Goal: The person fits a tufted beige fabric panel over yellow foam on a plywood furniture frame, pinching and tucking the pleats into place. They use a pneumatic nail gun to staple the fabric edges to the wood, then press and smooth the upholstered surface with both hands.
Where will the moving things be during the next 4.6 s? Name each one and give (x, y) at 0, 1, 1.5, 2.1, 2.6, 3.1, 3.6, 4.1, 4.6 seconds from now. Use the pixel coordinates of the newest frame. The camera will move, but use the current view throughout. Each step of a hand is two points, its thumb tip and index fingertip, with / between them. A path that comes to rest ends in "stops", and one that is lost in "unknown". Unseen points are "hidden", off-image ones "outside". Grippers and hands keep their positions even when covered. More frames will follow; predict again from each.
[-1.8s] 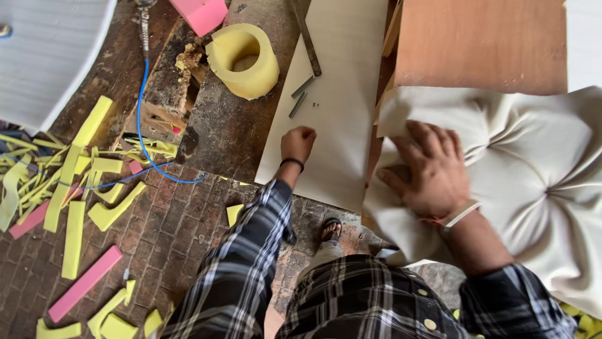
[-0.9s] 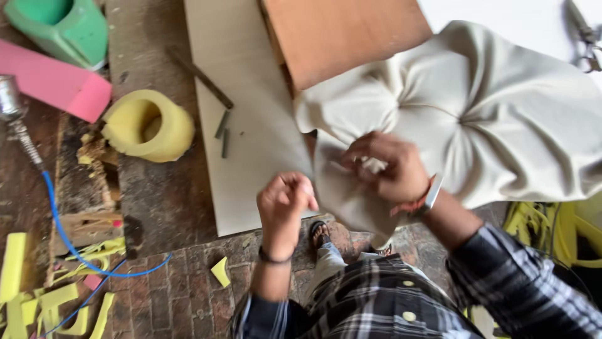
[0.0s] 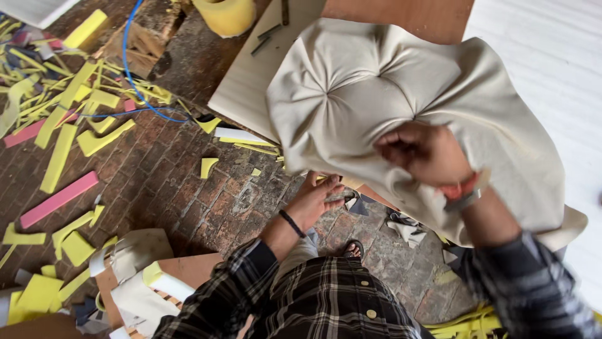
beige fabric panel with grey backing: (419, 127) (415, 113) (417, 109) (421, 119) (426, 118) (422, 150) (414, 159) (415, 156) (420, 165)
left hand: (334, 176)/(334, 173) (360, 136)/(359, 125) (362, 125)/(361, 116) (354, 133)/(352, 129) (366, 136)/(363, 130) (347, 169)/(346, 165) (335, 178)/(337, 177) (342, 176)/(362, 190) (332, 186)/(347, 191)
right hand: (386, 151)/(381, 143) (409, 139)/(407, 139) (416, 134)/(414, 135) (461, 215)/(433, 199) (394, 126)/(412, 115) (358, 185)/(347, 185) (354, 190)/(345, 192) (353, 185)/(347, 184) (339, 191)/(334, 195)

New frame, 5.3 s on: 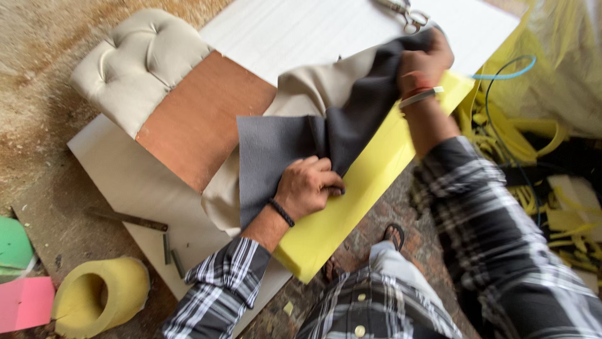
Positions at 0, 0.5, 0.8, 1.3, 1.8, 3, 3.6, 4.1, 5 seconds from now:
beige fabric panel with grey backing: (315, 122) (272, 120) (272, 121) (270, 120) (267, 110) (260, 111) (273, 118) (273, 114) (279, 124)
blue pneumatic staple gun: hidden (361, 68) (361, 68) (361, 68) (361, 68) (448, 81) (400, 185) (401, 180) (395, 173)
left hand: (339, 194)/(338, 189) (339, 184)/(339, 178) (337, 181)/(340, 176) (329, 185)/(335, 174) (326, 187)/(327, 179) (323, 173)/(321, 168) (344, 174)/(343, 170) (341, 176)/(342, 172) (345, 181)/(347, 174)
right hand: (409, 44)/(419, 18) (357, 161)/(357, 171) (342, 180)/(345, 191) (339, 180)/(338, 187) (387, 52)/(389, 57) (439, 110)/(442, 102) (395, 208)/(410, 214) (395, 202)/(413, 213) (404, 198)/(417, 193)

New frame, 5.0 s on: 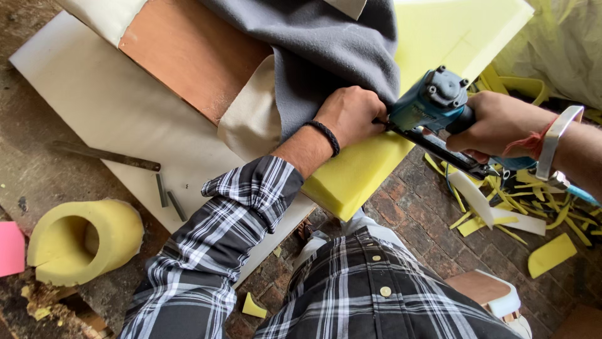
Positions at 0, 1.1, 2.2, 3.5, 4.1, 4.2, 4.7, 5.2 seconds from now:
beige fabric panel with grey backing: (310, 52) (307, 52) outside (259, 32) (274, 51) (294, 40) (302, 58) (313, 51)
blue pneumatic staple gun: (440, 121) (438, 128) outside hidden hidden outside stops
left hand: (385, 127)/(386, 120) (386, 121)/(390, 113) (395, 96)/(393, 89) (267, 107)/(256, 110) (300, 128)/(266, 115) (320, 75)/(284, 75) (439, 106)/(432, 97) (394, 92)/(377, 111)
right hand: (451, 149)/(465, 144) (448, 160)/(464, 159) outside outside outside outside (342, 34)/outside (352, 18)/(324, 10)

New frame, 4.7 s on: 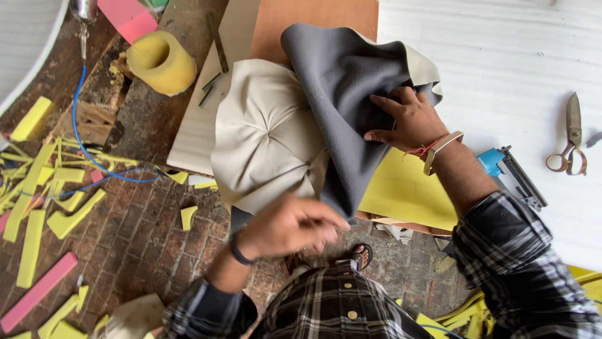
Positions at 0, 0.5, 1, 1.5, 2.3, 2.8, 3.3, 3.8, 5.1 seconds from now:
beige fabric panel with grey backing: (325, 122) (319, 122) (289, 106) (289, 106) (317, 139) (321, 136) (320, 140) (323, 141) (330, 146)
left hand: (329, 235)/(341, 229) (340, 203)/(323, 201) (216, 108)/(217, 110) (238, 108)/(238, 109) (281, 196)/(284, 195) (351, 153)/(364, 156) (350, 169)/(361, 173) (366, 175)/(376, 177) (414, 209)/(430, 184)
right hand: (369, 140)/(374, 98) (381, 138)/(370, 114) (253, 156)/(252, 131) (268, 148)/(273, 141) (337, 176)/(349, 167) (334, 200)/(336, 182) (398, 176)/(394, 173) (406, 185)/(399, 186) (415, 198)/(416, 198)

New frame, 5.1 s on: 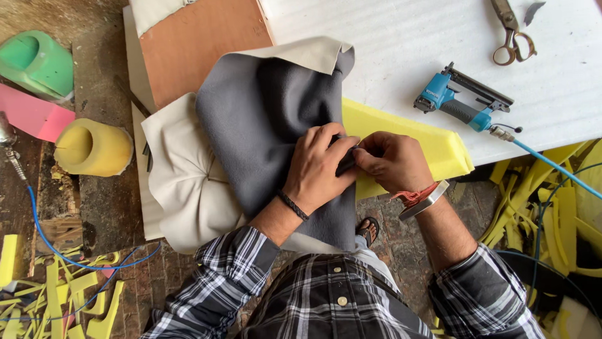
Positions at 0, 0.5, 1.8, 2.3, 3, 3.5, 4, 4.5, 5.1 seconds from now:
blue pneumatic staple gun: (463, 99) (463, 99) (463, 99) (463, 99) (455, 90) (505, 87) (441, 131) (418, 136) (423, 135)
left hand: (358, 166)/(359, 136) (349, 161)/(355, 147) (358, 164)/(360, 157) (352, 169)/(358, 159) (356, 156)/(355, 154) (366, 153)/(356, 161) (371, 154)/(366, 160) (369, 159)/(367, 155) (368, 155)/(363, 160)
right hand: (359, 154)/(363, 153) (361, 155)/(366, 159) (367, 164)/(367, 171) (369, 165)/(370, 169) (433, 122)/(451, 83) (498, 111)/(517, 109) (453, 158)/(472, 149) (435, 158)/(443, 146) (437, 158)/(450, 147)

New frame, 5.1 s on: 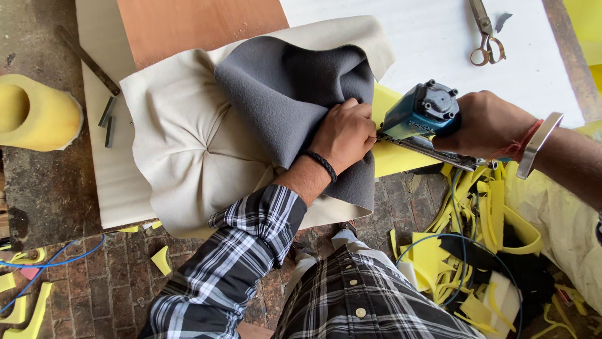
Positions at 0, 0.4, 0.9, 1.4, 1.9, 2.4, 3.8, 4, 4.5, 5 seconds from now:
beige fabric panel with grey backing: (254, 122) (256, 125) (254, 126) (255, 127) (254, 128) (256, 128) (253, 111) (255, 107) (266, 126) (264, 123)
blue pneumatic staple gun: (425, 121) (422, 124) (416, 124) (418, 121) (418, 122) (409, 122) (432, 78) stops
left hand: (371, 137)/(366, 142) (370, 139)/(367, 133) (371, 136)/(369, 136) (372, 136)/(371, 131) (368, 132)/(363, 128) (373, 126)/(374, 126) (335, 114)/(332, 108) (341, 114)/(337, 108) (310, 111)/(310, 97) (273, 121)/(266, 102)
right hand: (436, 142)/(445, 133) (433, 148)/(445, 136) (432, 151)/(439, 139) (433, 143)/(440, 133) (429, 147)/(437, 133) (432, 144)/(440, 139) (386, 122)/(368, 112) (373, 142)/(352, 124) (390, 153)/(377, 139) (372, 144)/(365, 136)

